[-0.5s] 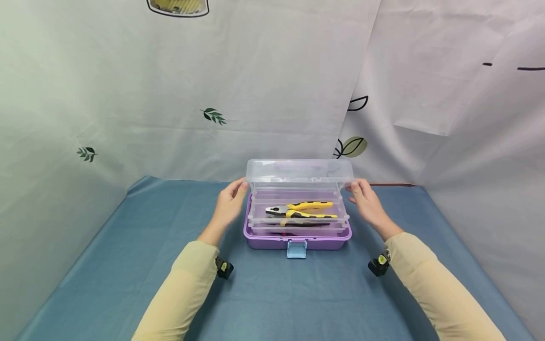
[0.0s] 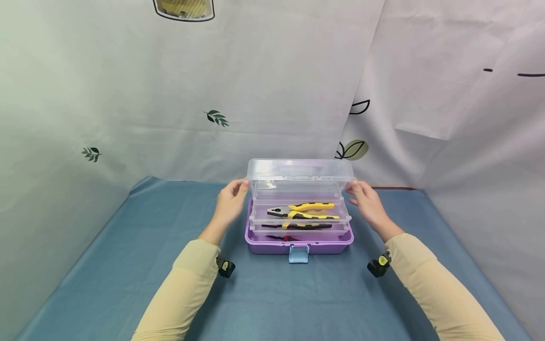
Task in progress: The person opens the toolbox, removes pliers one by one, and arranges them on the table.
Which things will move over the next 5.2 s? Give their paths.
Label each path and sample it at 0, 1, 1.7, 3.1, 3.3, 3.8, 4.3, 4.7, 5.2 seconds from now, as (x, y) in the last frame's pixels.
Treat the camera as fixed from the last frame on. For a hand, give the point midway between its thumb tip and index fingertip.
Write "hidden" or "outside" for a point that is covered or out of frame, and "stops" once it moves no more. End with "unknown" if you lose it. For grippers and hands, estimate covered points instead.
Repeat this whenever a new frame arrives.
left hand: (243, 182) (243, 176) (242, 170) (243, 172) stops

